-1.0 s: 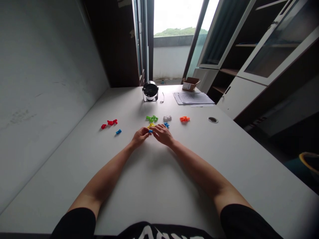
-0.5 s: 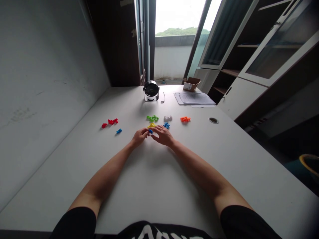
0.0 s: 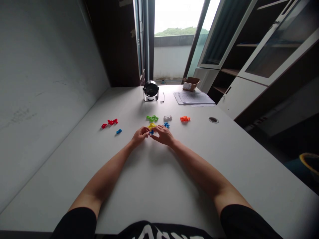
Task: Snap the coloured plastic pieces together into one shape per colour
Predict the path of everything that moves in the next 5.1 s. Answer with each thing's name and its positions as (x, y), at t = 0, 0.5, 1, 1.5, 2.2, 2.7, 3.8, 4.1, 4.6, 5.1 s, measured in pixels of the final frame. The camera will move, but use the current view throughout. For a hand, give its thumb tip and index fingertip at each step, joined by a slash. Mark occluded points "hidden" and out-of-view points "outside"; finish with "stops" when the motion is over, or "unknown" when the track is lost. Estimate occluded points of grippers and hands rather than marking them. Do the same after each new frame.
blue plastic piece: (152, 132) (151, 132) (151, 133) (151, 132) (153, 130) (170, 120) (168, 123) stops
right hand: (151, 136)/(152, 132) (152, 134)/(151, 129) (151, 135)/(149, 130) (152, 135)/(149, 128) (154, 132)/(152, 127) (169, 121)/(169, 118) (168, 122)/(169, 122) stops

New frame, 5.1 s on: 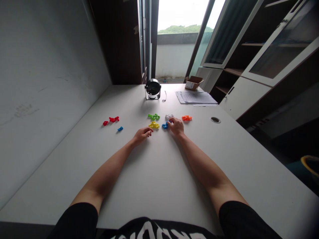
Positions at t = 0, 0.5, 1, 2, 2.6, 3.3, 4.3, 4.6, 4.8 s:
blue plastic piece: (120, 129) (120, 129) (120, 129) (120, 129) (120, 129) hidden (142, 125) (150, 128) (151, 128)
left hand: (151, 133)/(153, 133) (151, 133)/(153, 133) (151, 132)/(153, 133) (151, 132)/(153, 133) (151, 132)/(153, 133) (130, 129)/(133, 124) (143, 127)/(142, 124) (150, 130)/(149, 127) (150, 129)/(150, 128)
right hand: (168, 122)/(169, 121) (169, 121)/(170, 121) (169, 120)/(170, 121) (169, 120)/(170, 120) (169, 121)/(170, 121) (174, 118)/(173, 120) (162, 123)/(161, 124) (154, 131)/(151, 128) (155, 130)/(152, 128)

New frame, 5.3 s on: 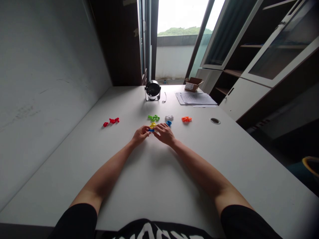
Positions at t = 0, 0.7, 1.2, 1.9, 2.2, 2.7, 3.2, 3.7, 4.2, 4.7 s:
blue plastic piece: (152, 131) (152, 131) (152, 131) (176, 122) (173, 123) hidden hidden hidden (172, 124) (172, 124)
red plastic piece: (117, 120) (117, 120) (117, 120) (117, 120) (117, 120) (117, 120) (117, 120) (117, 120) (129, 121) (140, 126)
left hand: (151, 133)/(151, 129) (150, 131)/(151, 131) (150, 132)/(151, 132) (149, 132)/(151, 131) (149, 132)/(151, 132) (149, 132)/(151, 132) (144, 129)/(146, 129) (119, 120)/(111, 115) (132, 123)/(131, 120) (142, 128)/(140, 125)
right hand: (154, 132)/(153, 131) (153, 133)/(152, 130) (153, 133)/(152, 131) (177, 121)/(178, 123) (174, 123)/(176, 124) (165, 126)/(168, 119) (168, 124)/(167, 122) (162, 126)/(160, 127) (147, 137)/(147, 139) (151, 135)/(151, 137)

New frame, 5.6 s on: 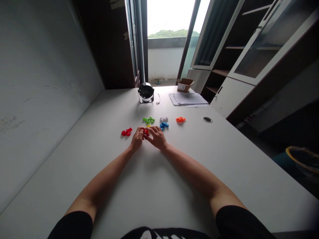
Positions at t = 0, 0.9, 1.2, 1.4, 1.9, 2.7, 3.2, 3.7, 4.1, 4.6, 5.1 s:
red plastic piece: (146, 132) (148, 132) (147, 131) (146, 131) (147, 131) (146, 131) (173, 117) (182, 125) stops
red plastic piece: (129, 131) (129, 131) (129, 131) (129, 131) (129, 131) (129, 131) (130, 130) (130, 129) (133, 128) (145, 131) (151, 136)
left hand: (143, 130)/(146, 130) (146, 134)/(147, 131) (145, 132)/(145, 130) (144, 131)/(145, 130) (145, 133)/(146, 130) (145, 132)/(146, 131) (135, 130)/(136, 128) (131, 132)/(132, 129) (134, 130)/(135, 128) (146, 133)/(145, 128) (151, 137)/(150, 135)
right hand: (146, 136)/(145, 129) (148, 132)/(151, 134) (150, 131)/(149, 127) (149, 133)/(147, 128) (149, 133)/(147, 129) (148, 134)/(147, 130) (173, 119)/(173, 117) (181, 127)/(182, 125) (175, 125)/(173, 123) (154, 137)/(151, 132) (154, 137)/(151, 134)

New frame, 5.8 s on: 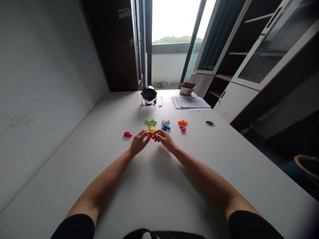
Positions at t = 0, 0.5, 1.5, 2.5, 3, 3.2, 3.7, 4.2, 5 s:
red plastic piece: (152, 135) (150, 134) (151, 136) (152, 136) (172, 124) (190, 123) (188, 127) stops
red plastic piece: (129, 135) (129, 135) (129, 135) (129, 135) (129, 135) (130, 135) (132, 134) (133, 133) (147, 134)
left hand: (150, 137)/(153, 134) (149, 136)/(150, 133) (150, 137)/(151, 133) (151, 137)/(153, 136) (144, 134)/(146, 133) (136, 132)/(138, 131) (133, 134)/(135, 132) (133, 134)/(136, 131) (148, 136)/(148, 135)
right hand: (156, 135)/(155, 134) (154, 138)/(152, 133) (154, 139)/(151, 134) (154, 138)/(153, 137) (173, 126)/(172, 125) (190, 125)/(189, 123) (189, 128)/(188, 127) (184, 128)/(184, 129) (163, 133)/(162, 133)

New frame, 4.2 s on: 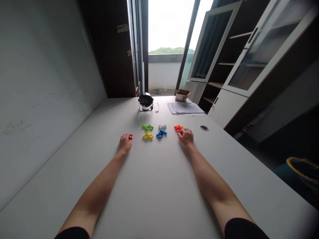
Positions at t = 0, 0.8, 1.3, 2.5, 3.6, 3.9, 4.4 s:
red plastic piece: (130, 138) (143, 139) (149, 141) stops
left hand: (130, 139)/(133, 136) (144, 141)/(145, 140) (150, 144)/(149, 142) (149, 144)/(149, 141) (149, 144)/(150, 141) stops
right hand: (180, 133)/(180, 134) (159, 138)/(158, 138) (152, 144)/(149, 141) (151, 145)/(151, 144) (152, 144)/(152, 142) (152, 144)/(153, 143) (153, 144)/(151, 140)

